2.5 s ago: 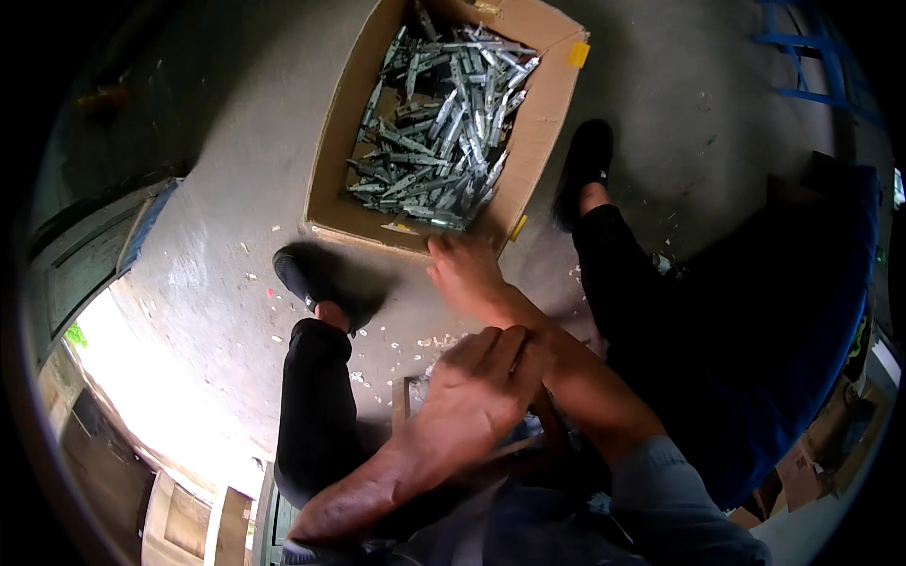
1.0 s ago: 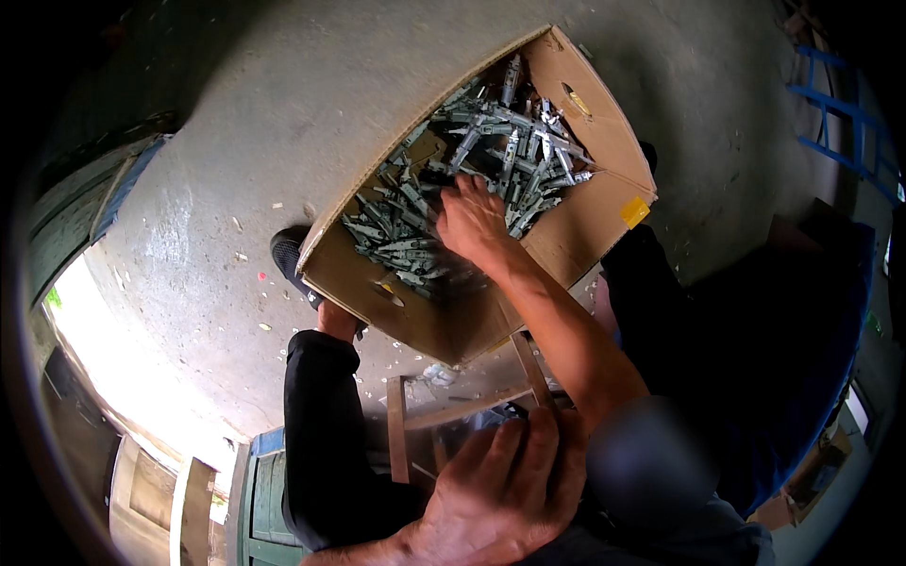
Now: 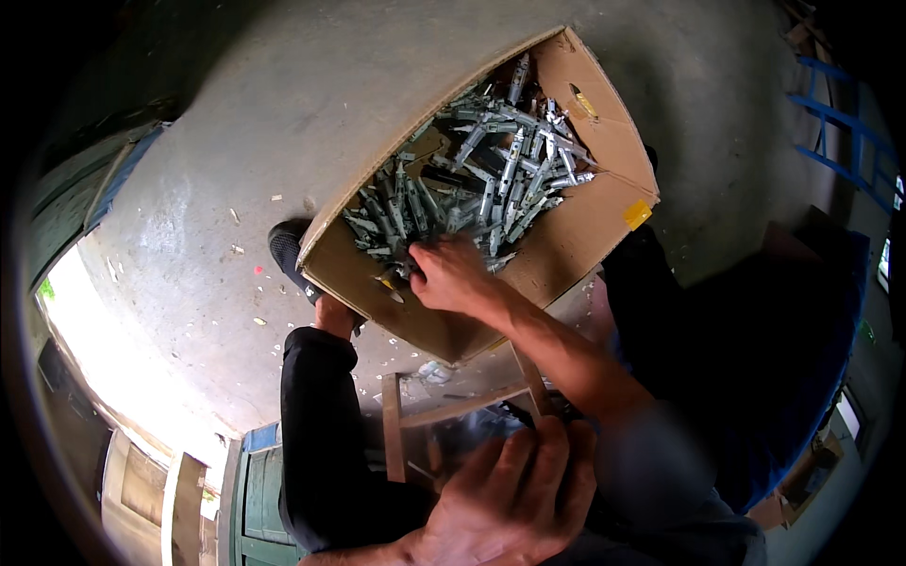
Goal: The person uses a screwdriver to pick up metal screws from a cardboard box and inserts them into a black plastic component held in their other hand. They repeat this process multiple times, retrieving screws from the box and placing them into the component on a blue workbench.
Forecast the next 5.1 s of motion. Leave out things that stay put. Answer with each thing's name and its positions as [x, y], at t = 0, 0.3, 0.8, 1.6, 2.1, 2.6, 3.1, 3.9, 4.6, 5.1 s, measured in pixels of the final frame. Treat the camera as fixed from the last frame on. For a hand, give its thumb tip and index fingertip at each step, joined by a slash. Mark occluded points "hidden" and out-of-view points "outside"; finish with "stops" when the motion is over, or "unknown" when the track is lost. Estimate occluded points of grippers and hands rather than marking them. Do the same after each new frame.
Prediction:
black component with metal shaft: hidden hidden hidden [550, 206] [506, 267] [503, 267] [514, 273] [501, 281] [504, 276] [501, 305]
black plastic casing piece: hidden hidden hidden [504, 184] [455, 220] [464, 233] [460, 236] [393, 246] [433, 268] [300, 235]
left hand: [558, 464]/[575, 423] [546, 462]/[564, 427] [528, 466]/[544, 433] [450, 343]/[435, 315] [523, 309]/[425, 215] [525, 316]/[439, 233] [478, 283]/[456, 211] [406, 248]/[407, 223] [454, 269]/[445, 249] [326, 232]/[315, 215]
right hand: [422, 264]/[428, 250] [449, 180]/[443, 173] [440, 182]/[438, 178] [592, 234]/[587, 212] [547, 326]/[533, 270] [545, 328]/[499, 254] [543, 317]/[502, 242] [531, 322]/[479, 256] [520, 317]/[472, 276] [517, 333]/[485, 295]

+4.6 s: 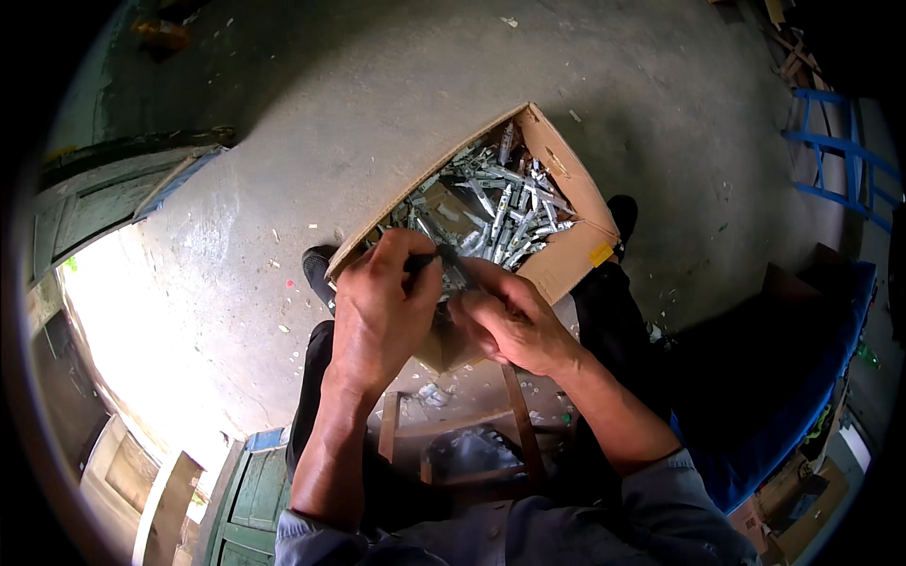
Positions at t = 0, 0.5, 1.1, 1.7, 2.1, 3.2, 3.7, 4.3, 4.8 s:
black component with metal shaft: [460, 275] [460, 297] [563, 365] outside outside [654, 547] stops
black plastic casing piece: [413, 263] [336, 237] [523, 361] outside hidden hidden hidden hidden hidden
blue-handled screwdriver: hidden hidden hidden [676, 540] [676, 540] [679, 533] outside outside outside
left hand: [426, 265]/[421, 252] [353, 237]/[347, 227] [518, 371]/[524, 337] [591, 565]/[597, 543] [586, 552]/[586, 531] [661, 534]/[668, 531] outside outside outside
right hand: [470, 303]/[443, 278] [469, 315]/[451, 291] [533, 402]/[537, 371] outside/[647, 565] outside [664, 546]/[664, 536] stops

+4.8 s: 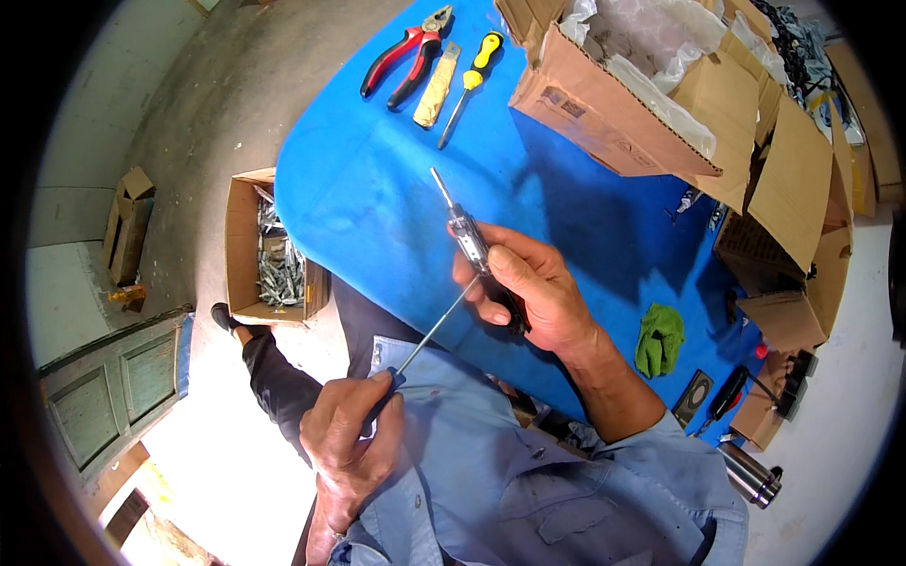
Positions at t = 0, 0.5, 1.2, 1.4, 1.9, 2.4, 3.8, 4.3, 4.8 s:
black component with metal shaft: [481, 263] [478, 266] [477, 266] [473, 264] [458, 266] stops
blue-handled screwdriver: [395, 376] [397, 378] [397, 377] [394, 383] [394, 393] [388, 381] [376, 381] [386, 380] [378, 380]
left hand: [389, 401]/[383, 378] [389, 401]/[386, 378] [393, 400]/[389, 378] [382, 406]/[388, 387] [381, 424]/[400, 394] [381, 402]/[376, 366] [361, 375]/[376, 364] [387, 398]/[380, 381] [365, 369]/[377, 369]
right hand: [494, 253]/[456, 227] [492, 256]/[454, 230] [487, 260]/[453, 232] [483, 263]/[451, 235] [475, 274]/[443, 237] [469, 276]/[445, 234] [469, 285]/[442, 241] [479, 277]/[450, 237] [476, 283]/[448, 237]

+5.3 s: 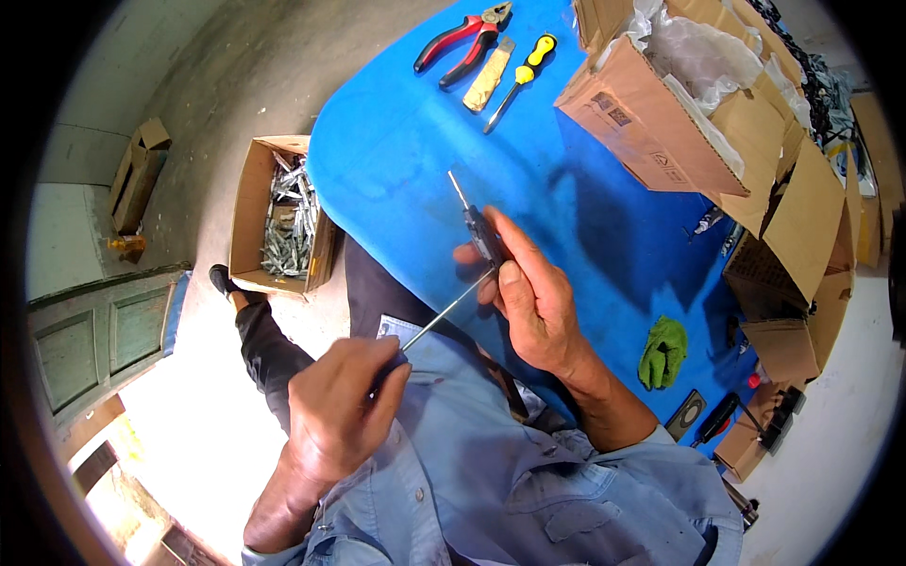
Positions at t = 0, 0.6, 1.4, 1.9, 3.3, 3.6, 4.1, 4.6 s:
black component with metal shaft: [487, 245] [478, 254] [483, 250] [480, 252] [480, 246] [482, 247] [477, 249] [470, 255]
left hand: [397, 373]/[390, 344] [378, 347]/[393, 350] [387, 368]/[383, 344] [386, 369]/[379, 341] [394, 371]/[386, 340] [391, 374]/[380, 342] [391, 366]/[386, 346] [382, 352]/[382, 343]
right hand: [507, 266]/[488, 216] [500, 273]/[480, 222] [503, 273]/[481, 220] [504, 273]/[478, 222] [503, 272]/[481, 218] [504, 274]/[481, 217] [502, 276]/[483, 218] [496, 283]/[473, 226]

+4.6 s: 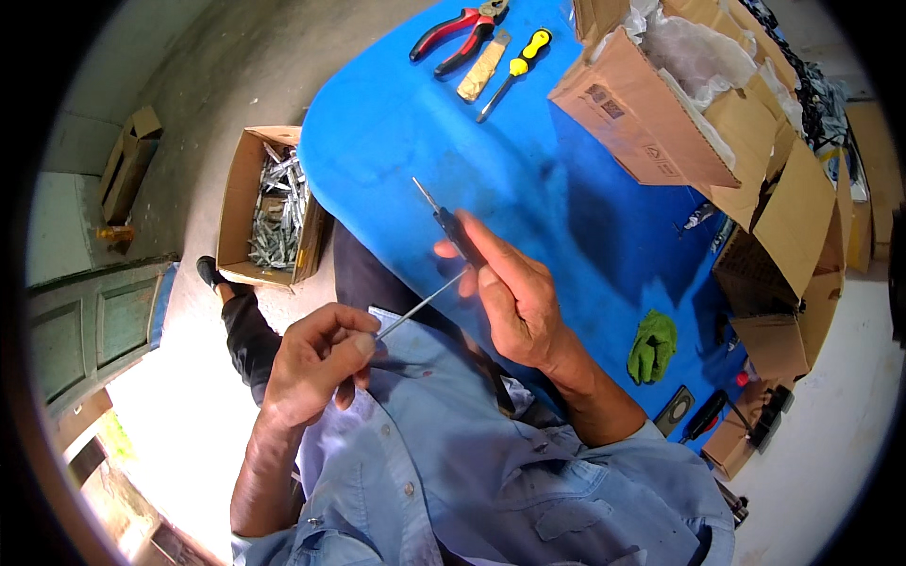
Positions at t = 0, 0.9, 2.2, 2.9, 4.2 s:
left hand: [369, 341]/[369, 332] [361, 339]/[380, 350] [368, 348]/[382, 353] [368, 366]/[362, 332] [367, 364]/[369, 337]

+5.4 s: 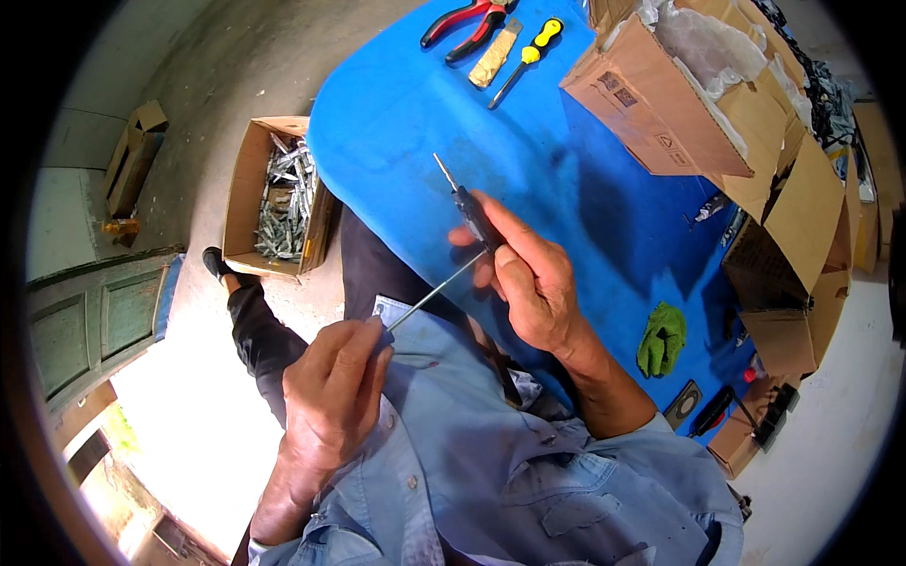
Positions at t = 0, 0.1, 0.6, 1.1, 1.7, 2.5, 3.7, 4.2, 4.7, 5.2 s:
left hand: [379, 354]/[372, 325] [377, 350]/[371, 322] [372, 338]/[372, 324] [376, 357]/[369, 324] [372, 331]/[379, 325] [368, 342]/[374, 322] [381, 351]/[370, 319] [363, 333]/[373, 318] [367, 344]/[368, 317] [375, 348]/[368, 316]

